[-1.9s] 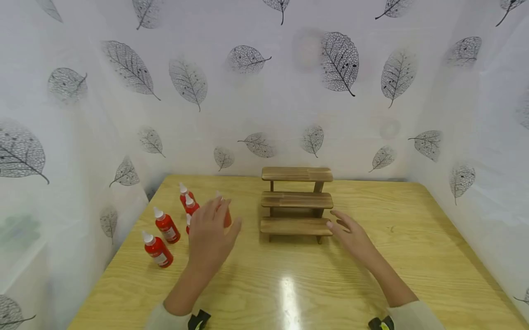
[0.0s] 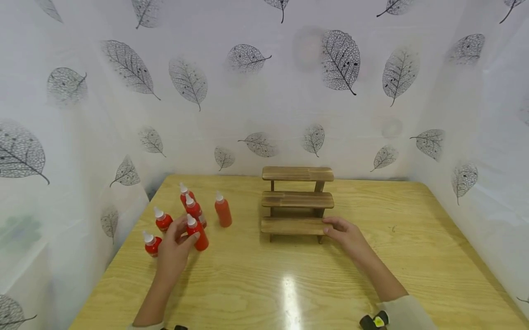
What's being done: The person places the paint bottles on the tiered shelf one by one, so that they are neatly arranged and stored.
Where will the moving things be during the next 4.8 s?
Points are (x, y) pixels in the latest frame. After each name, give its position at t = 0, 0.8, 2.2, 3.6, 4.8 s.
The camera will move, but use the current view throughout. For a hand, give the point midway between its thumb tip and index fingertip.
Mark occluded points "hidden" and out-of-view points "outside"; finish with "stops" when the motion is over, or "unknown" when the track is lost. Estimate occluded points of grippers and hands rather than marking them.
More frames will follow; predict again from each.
red paint bottle with white cap: (198, 235) (234, 213) (312, 162) (316, 158) (316, 158)
left hand: (192, 223) (229, 202) (313, 146) (282, 154) (221, 198)

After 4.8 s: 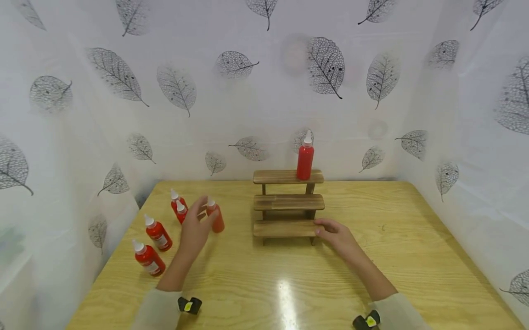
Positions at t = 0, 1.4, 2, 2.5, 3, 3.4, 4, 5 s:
red paint bottle with white cap: (216, 217) (224, 205) (249, 176) (270, 160) (278, 158) stops
left hand: (212, 203) (220, 192) (247, 164) (270, 148) (278, 144) (279, 147) (264, 156) (193, 208)

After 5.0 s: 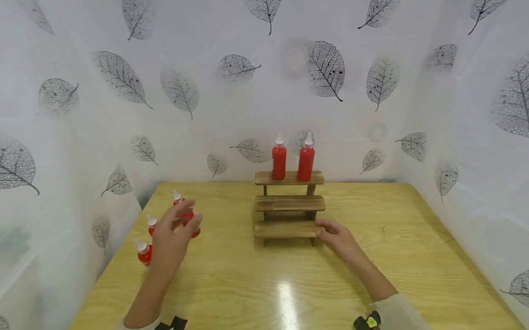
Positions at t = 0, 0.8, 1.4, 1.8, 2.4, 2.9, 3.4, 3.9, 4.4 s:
red paint bottle with white cap: (145, 254) (145, 254) (152, 259) (151, 258) (162, 250) (180, 229) (211, 215) (245, 200) (277, 187)
left hand: (196, 208) (132, 232) (146, 248) (141, 249) (156, 236) (174, 216) (210, 204) (244, 188) (279, 176)

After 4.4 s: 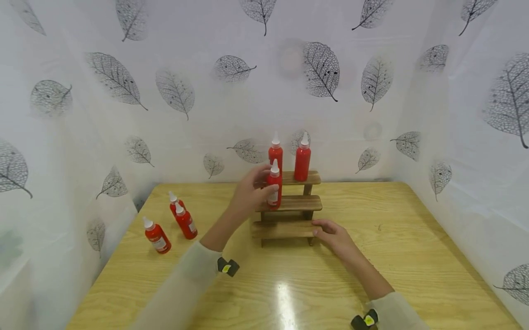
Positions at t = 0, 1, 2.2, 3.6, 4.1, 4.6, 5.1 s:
red paint bottle with white cap: (274, 187) (304, 189) stops
red paint bottle with white cap: (186, 223) (186, 223) (186, 223) (186, 222) (189, 221) (194, 221) (214, 217)
left hand: (276, 177) (306, 178) (256, 194) (183, 212) (186, 212) (190, 211) (210, 206)

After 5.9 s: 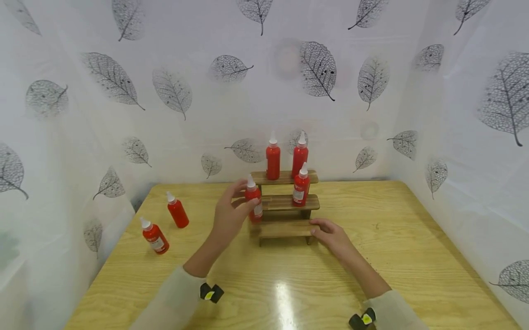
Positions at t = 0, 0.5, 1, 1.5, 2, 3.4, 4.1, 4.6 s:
red paint bottle with white cap: (254, 202) (268, 192) (270, 187) stops
left hand: (254, 191) (268, 180) (272, 174) (276, 175) (276, 175) (176, 199) stops

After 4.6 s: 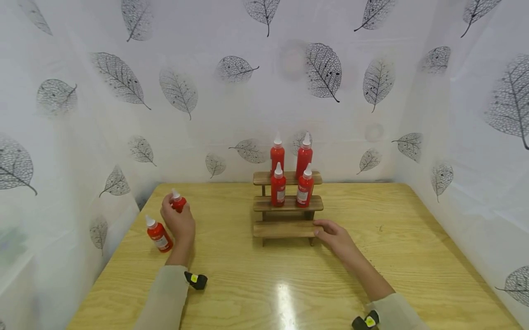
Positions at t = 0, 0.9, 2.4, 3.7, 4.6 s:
red paint bottle with white cap: (179, 206) (215, 208) (296, 217) (305, 216) (304, 215)
left hand: (177, 199) (211, 197) (299, 205) (307, 206) (268, 214)

